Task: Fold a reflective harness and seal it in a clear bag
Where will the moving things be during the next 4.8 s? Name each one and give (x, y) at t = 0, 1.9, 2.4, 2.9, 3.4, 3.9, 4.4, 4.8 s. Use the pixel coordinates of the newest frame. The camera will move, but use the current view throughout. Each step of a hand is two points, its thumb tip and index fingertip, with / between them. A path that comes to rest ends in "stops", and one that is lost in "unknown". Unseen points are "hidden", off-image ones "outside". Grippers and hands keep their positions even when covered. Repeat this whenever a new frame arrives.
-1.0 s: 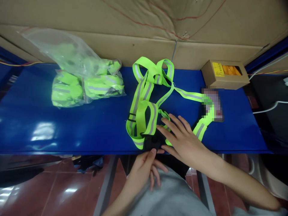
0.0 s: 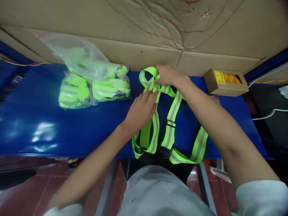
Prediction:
neon green reflective harness: (161, 114) (162, 111) (162, 110) (163, 109) (164, 109) (163, 110) (162, 109) (164, 107)
left hand: (156, 103)/(158, 92) (161, 106)/(161, 94) (158, 83)/(159, 76) (159, 84)/(157, 79) (161, 116)/(163, 109) (161, 109)/(162, 107) (159, 84)/(155, 80) (131, 144)/(150, 142)
right hand: (154, 83)/(155, 75) (175, 74)/(174, 77) (167, 83)/(167, 78) (172, 81)/(172, 70) (172, 78)/(169, 77) (166, 75)/(161, 69) (167, 81)/(169, 72) (176, 146)/(166, 138)

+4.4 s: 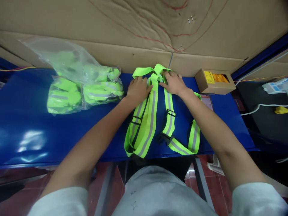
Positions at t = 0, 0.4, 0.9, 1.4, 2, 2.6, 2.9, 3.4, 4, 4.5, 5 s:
neon green reflective harness: (157, 110) (157, 108) (159, 108) (160, 109) (161, 107) (161, 106) (161, 106) (162, 107) (159, 109) (160, 113) (158, 109)
left hand: (152, 86)/(148, 82) (125, 147)/(145, 144) (149, 154)/(155, 137) (152, 170)/(151, 141) (160, 141)/(149, 126) (163, 143)/(154, 128) (164, 145)/(156, 128) (162, 149)/(158, 130) (147, 152)/(152, 140) (152, 155)/(149, 134) (173, 129)/(174, 116)
right hand: (160, 83)/(162, 74) (171, 146)/(161, 139) (163, 147)/(161, 131) (163, 149)/(166, 130) (164, 143)/(168, 127) (164, 150)/(165, 131) (169, 150)/(166, 129) (168, 154)/(164, 132) (184, 155)/(175, 149) (183, 137)/(184, 121) (181, 126)/(179, 115)

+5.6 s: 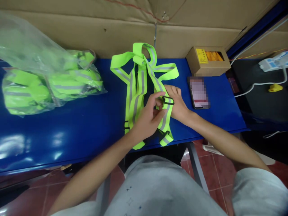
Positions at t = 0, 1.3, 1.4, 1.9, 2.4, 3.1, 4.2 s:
neon green reflective harness: (145, 95) (147, 100) (147, 102) (147, 100) (147, 101) (146, 98) (148, 101)
left hand: (167, 110)/(166, 95) (169, 123)/(173, 117) (169, 124)/(174, 118) (170, 124)/(172, 119) (170, 124)/(173, 117) (170, 122)/(170, 117) (139, 149)/(148, 144)
right hand: (161, 100)/(157, 91) (162, 75)/(152, 69) (161, 72)/(152, 67) (159, 66)/(160, 69) (157, 63)/(155, 63) (149, 56)/(141, 47) (162, 151)/(157, 142)

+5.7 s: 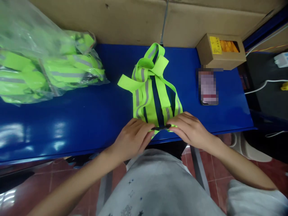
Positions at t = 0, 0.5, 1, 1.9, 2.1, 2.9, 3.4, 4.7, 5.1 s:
neon green reflective harness: (155, 93) (154, 92) (153, 94) (153, 98) (156, 102) (156, 105) (156, 102) (152, 100) (151, 91)
left hand: (153, 131)/(155, 129) (155, 128)/(152, 121) (155, 131)/(155, 120) (155, 126)/(154, 115) (153, 118)/(152, 116) (154, 123)/(154, 115) (155, 104)/(154, 104) (153, 120)/(154, 110) (151, 107)/(154, 95)
right hand: (169, 130)/(168, 126) (164, 132)/(164, 118) (169, 129)/(160, 119) (163, 128)/(163, 112) (164, 120)/(165, 111) (162, 126)/(162, 111) (164, 100)/(165, 99) (162, 119)/(159, 103) (160, 109)/(156, 97)

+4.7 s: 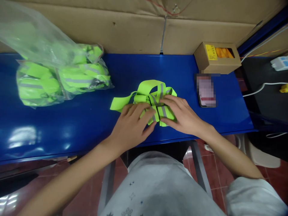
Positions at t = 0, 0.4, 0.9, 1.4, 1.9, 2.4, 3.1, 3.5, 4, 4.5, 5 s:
neon green reflective harness: (152, 103) (152, 94) (150, 96) (149, 90) (150, 98) (150, 94) (150, 101) (150, 103) (150, 103) (154, 103) (154, 101)
left hand: (154, 122)/(154, 112) (151, 109)/(155, 98) (152, 119)/(152, 104) (149, 110)/(154, 108) (151, 122)/(154, 108) (151, 127)/(156, 127) (159, 143)/(165, 134) (162, 144)/(173, 136) (163, 156)/(171, 137) (135, 97)/(142, 95) (142, 65)/(142, 66)
right hand: (162, 121)/(159, 105) (160, 111)/(156, 100) (163, 121)/(163, 108) (165, 113)/(161, 109) (162, 125)/(160, 114) (165, 116)/(160, 113) (160, 84)/(158, 83) (135, 61)/(141, 41) (142, 49)/(141, 48) (141, 45)/(142, 39) (146, 41)/(147, 36)

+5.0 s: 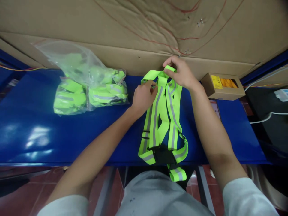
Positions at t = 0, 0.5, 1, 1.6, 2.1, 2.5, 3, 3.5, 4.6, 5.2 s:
left hand: (156, 88)/(156, 88) (157, 88)/(154, 90) (159, 92)/(153, 93) (143, 80)/(141, 83) (155, 88)/(148, 88) (148, 100)/(142, 88) (148, 89)/(144, 76) (142, 69)/(143, 65) (151, 122)/(144, 103) (150, 126)/(148, 113)
right hand: (162, 71)/(163, 67) (167, 66)/(168, 66) (173, 63)/(172, 63) (167, 68)/(168, 68) (162, 81)/(170, 82) (160, 78)/(168, 81) (158, 76)/(170, 82) (151, 101)/(150, 99) (148, 99)/(152, 97) (152, 97)/(155, 95)

